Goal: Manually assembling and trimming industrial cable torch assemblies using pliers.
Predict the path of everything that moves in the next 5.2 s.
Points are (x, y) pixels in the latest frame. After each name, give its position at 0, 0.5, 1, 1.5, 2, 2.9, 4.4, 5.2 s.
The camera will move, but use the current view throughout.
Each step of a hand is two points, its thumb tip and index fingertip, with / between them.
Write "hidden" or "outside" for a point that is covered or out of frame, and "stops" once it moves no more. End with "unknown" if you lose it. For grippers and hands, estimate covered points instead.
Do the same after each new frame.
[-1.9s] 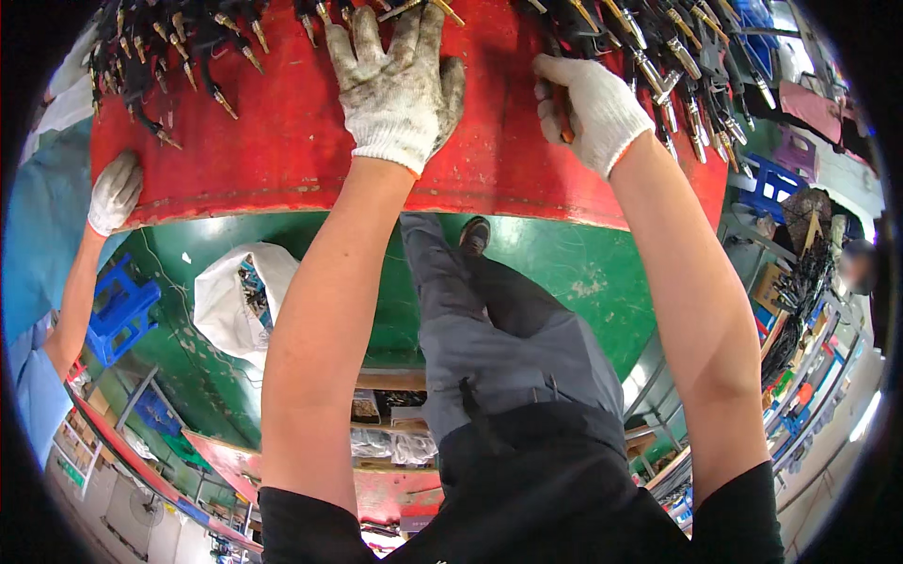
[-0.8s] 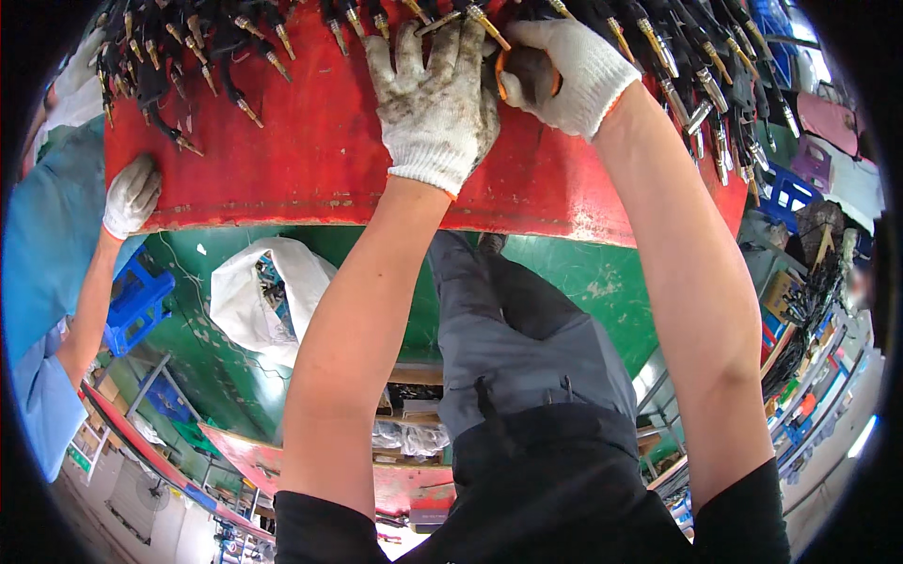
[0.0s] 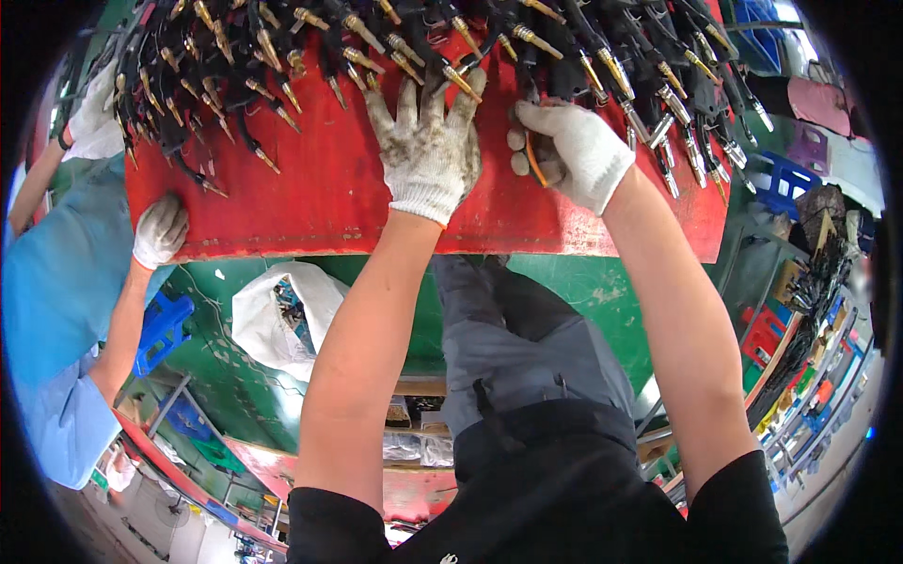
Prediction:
orange-handled needle-nose pliers: (535, 134) (525, 187) (533, 224) (539, 240) (560, 236) (564, 174) (445, 210) (482, 191)
black welding torch with brass tip: (501, 35) (501, 35) (501, 35) (475, 87) (478, 67) (485, 92) (472, 112) (462, 110)
left hand: (471, 124)/(475, 70) (466, 128)/(466, 82) (486, 130)/(474, 120) (507, 102)/(477, 99) (494, 80)/(502, 91) (479, 77)/(495, 87) (425, 169)/(442, 156) (339, 240)/(364, 219)
right hand: (524, 109)/(521, 124) (515, 192)/(512, 202) (528, 238)/(526, 243) (530, 252)/(525, 255) (550, 251)/(546, 251) (565, 201)/(563, 199) (470, 213)/(436, 187) (506, 206)/(451, 176)

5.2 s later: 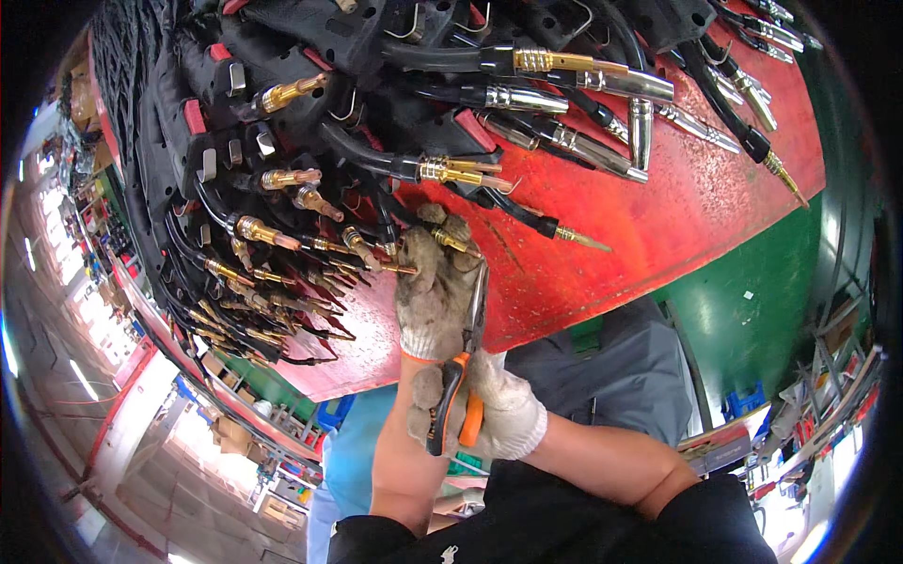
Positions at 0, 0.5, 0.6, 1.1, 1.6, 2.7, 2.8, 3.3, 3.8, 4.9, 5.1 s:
orange-handled needle-nose pliers: (466, 355) (456, 342) (457, 343) (450, 338) (479, 320) (614, 282) (650, 304) (690, 271) (729, 243) (477, 190) (476, 164)
black welding torch with brass tip: (430, 230) (424, 234) (424, 234) (425, 232) (424, 237) (459, 208) (473, 202) (478, 197) hidden hidden hidden
left hand: (405, 404)/(416, 378) (420, 353)/(433, 321) (410, 361)/(425, 328) (421, 357)/(438, 324) (406, 260)/(432, 223) (480, 223)/(490, 196) (492, 205)/(515, 208) (486, 220)/(511, 210) (482, 207)/(502, 222) (521, 201)/(514, 165) (530, 182)/(532, 153)
right hand: (492, 359)/(433, 358) (472, 352)/(425, 340) (470, 357)/(425, 336) (456, 346)/(422, 335) (483, 346)/(465, 358) (666, 312)/(654, 279) (683, 333)/(680, 300) (708, 307)/(707, 260) (741, 274)/(732, 227) (476, 215)/(506, 171) (481, 189)/(513, 149)

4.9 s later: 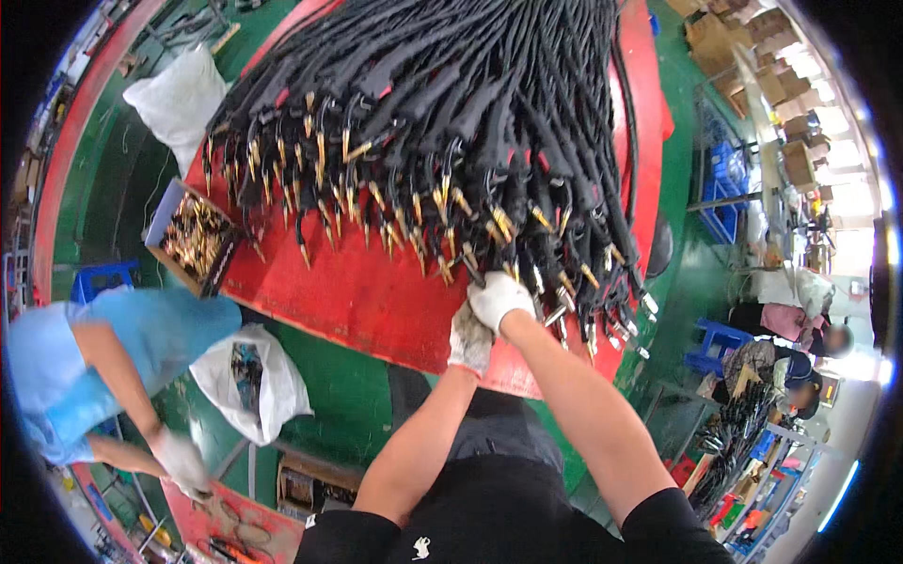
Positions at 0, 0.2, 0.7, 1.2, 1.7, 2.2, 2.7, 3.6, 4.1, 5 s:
orange-handled needle-nose pliers: (480, 278) (488, 271) (496, 310) (490, 284) (493, 284) (493, 284) (491, 287) (530, 328) (501, 283) (485, 282)
left hand: (472, 301)/(484, 287) (492, 297)/(499, 290) (463, 296)/(469, 310) (468, 274)/(477, 278) (479, 270)/(480, 285) (483, 276)/(482, 286) (489, 294)/(496, 292) (476, 291)/(486, 294) (477, 291)/(494, 290) (470, 308)/(475, 287)
right hand: (476, 284)/(491, 285) (485, 279)/(499, 281) (482, 288)/(481, 301) (474, 297)/(484, 302) (484, 296)/(496, 298) (489, 298)/(500, 297) (501, 302)/(504, 291) (512, 334)/(510, 322) (492, 292)/(495, 296) (478, 294)/(493, 289)

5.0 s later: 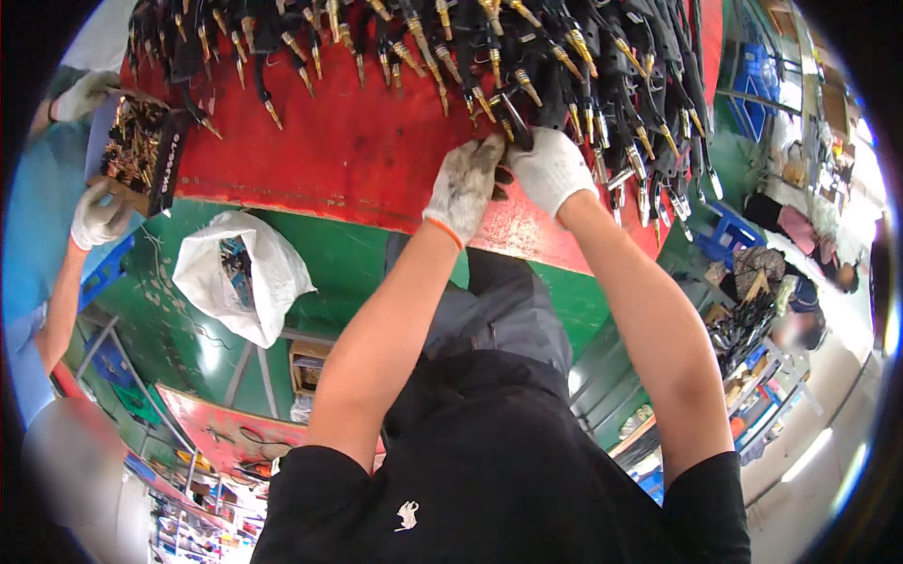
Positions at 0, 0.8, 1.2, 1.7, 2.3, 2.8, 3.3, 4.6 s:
orange-handled needle-nose pliers: (521, 135) (491, 223) (493, 210) (498, 210) (519, 210) (495, 224) (468, 203) (494, 179)
black welding torch with brass tip: hidden (494, 111) (488, 108) (490, 109) (488, 109) (487, 107) (478, 107) (479, 94)
left hand: (505, 170)/(510, 143) (511, 144)/(498, 152) (501, 142)/(489, 148) (492, 125)/(497, 146) (493, 129)/(498, 142) (487, 123)/(494, 139) (461, 124)/(465, 130) (483, 126)/(497, 113)
right hand: (514, 151)/(530, 145) (475, 229)/(471, 229) (477, 213)/(469, 211) (482, 216)/(474, 213) (503, 219)/(499, 229) (479, 233)/(479, 224) (451, 208)/(443, 195) (490, 205)/(498, 194)

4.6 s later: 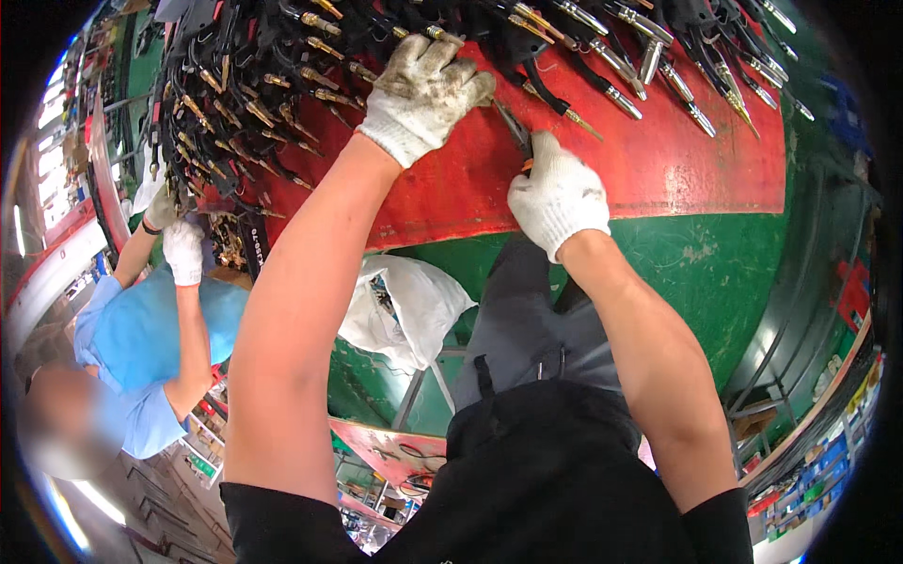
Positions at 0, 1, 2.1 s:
orange-handled needle-nose pliers: (526, 145) (582, 220) (503, 196)
black welding torch with brass tip: (451, 73) (482, 111) (472, 103)
left hand: (480, 99)/(484, 79) (517, 139)/(519, 123) (499, 132)/(514, 114)
right hand: (534, 176)/(543, 159) (586, 243)/(593, 217) (484, 198)/(477, 199)

